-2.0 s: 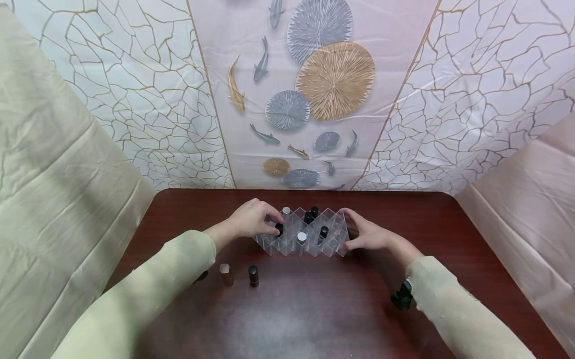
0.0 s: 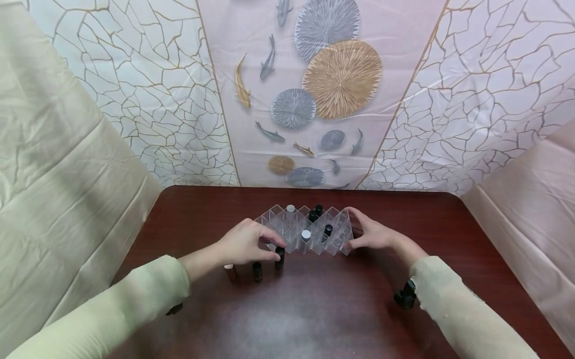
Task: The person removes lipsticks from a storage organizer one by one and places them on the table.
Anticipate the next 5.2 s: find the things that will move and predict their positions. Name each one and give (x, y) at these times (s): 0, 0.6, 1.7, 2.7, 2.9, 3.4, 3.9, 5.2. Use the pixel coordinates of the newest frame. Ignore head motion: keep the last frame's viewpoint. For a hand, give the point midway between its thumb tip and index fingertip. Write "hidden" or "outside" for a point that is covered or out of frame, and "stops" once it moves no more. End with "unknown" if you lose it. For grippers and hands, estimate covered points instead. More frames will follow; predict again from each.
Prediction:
black lipstick tube: (279, 257) (281, 268) (278, 272) stops
left hand: (289, 252) (291, 262) (287, 266) (290, 238) (292, 232) (298, 214) (299, 206) (299, 207)

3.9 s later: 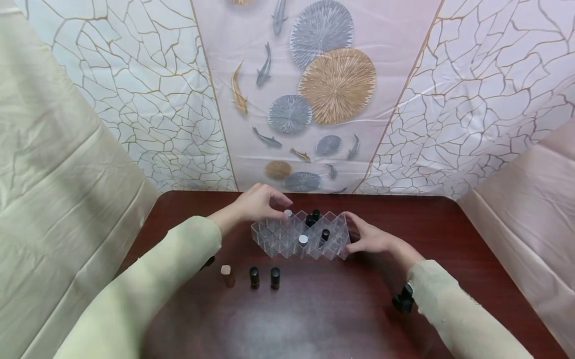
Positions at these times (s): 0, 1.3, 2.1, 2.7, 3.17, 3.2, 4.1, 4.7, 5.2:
pink lipstick with silver top: (287, 215) (287, 215) (288, 213) (289, 210) (292, 208) (292, 208) (294, 219) (297, 241) (298, 261)
left hand: (296, 211) (296, 211) (297, 213) (298, 207) (301, 201) (301, 200) (303, 210) (306, 232) (309, 253)

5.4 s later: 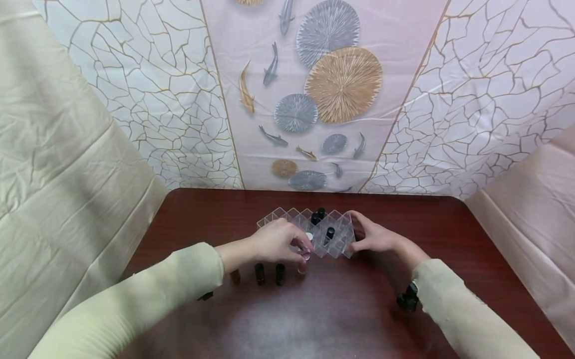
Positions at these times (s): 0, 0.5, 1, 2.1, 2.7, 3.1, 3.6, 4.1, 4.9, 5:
pink lipstick with silver top: (303, 264) (303, 272) (303, 276) stops
left hand: (315, 257) (314, 264) (313, 268) (311, 272) (313, 272) (313, 272) (314, 260) (317, 242) (315, 237) (315, 237)

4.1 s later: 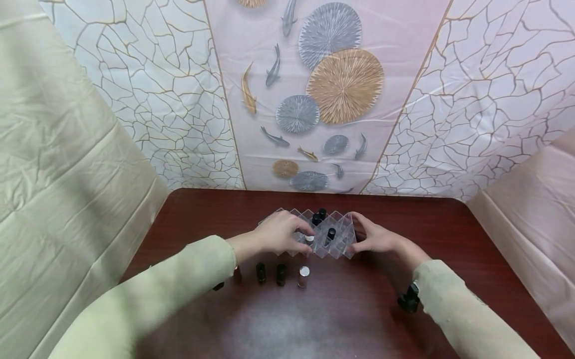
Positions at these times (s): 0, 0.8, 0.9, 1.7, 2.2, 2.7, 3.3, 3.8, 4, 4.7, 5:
silver lipstick tube: (309, 240) (309, 240) (309, 240) (309, 241) (310, 240) (311, 235) (318, 238) (323, 258) (324, 265) (325, 279) (324, 280)
left hand: (318, 243) (316, 237) (316, 237) (318, 237) (319, 235) (319, 228) (326, 230) (332, 253) (334, 260) (336, 273) (335, 274)

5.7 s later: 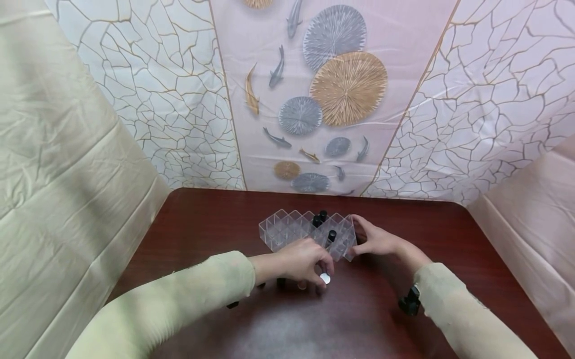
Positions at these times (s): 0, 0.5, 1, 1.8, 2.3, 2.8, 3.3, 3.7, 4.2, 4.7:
left hand: (333, 280) (334, 274) (326, 245) (294, 212) (280, 214) (274, 221) (276, 225) stops

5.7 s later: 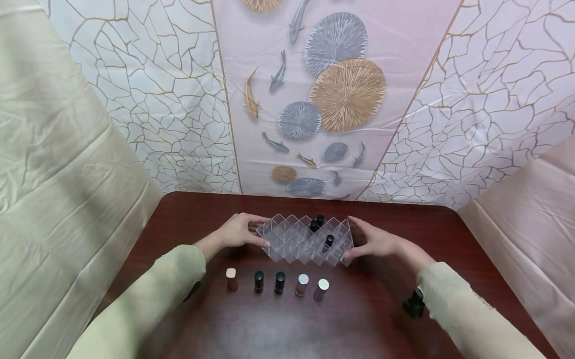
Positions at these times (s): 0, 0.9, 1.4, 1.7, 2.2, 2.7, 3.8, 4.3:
black lipstick tube: (314, 225) (314, 225) (314, 225) (314, 225) (314, 225) (314, 226) (315, 217) (322, 212)
right hand: (352, 233) (335, 213) (322, 216) (318, 218) (318, 221) (317, 221) (320, 207) (327, 205)

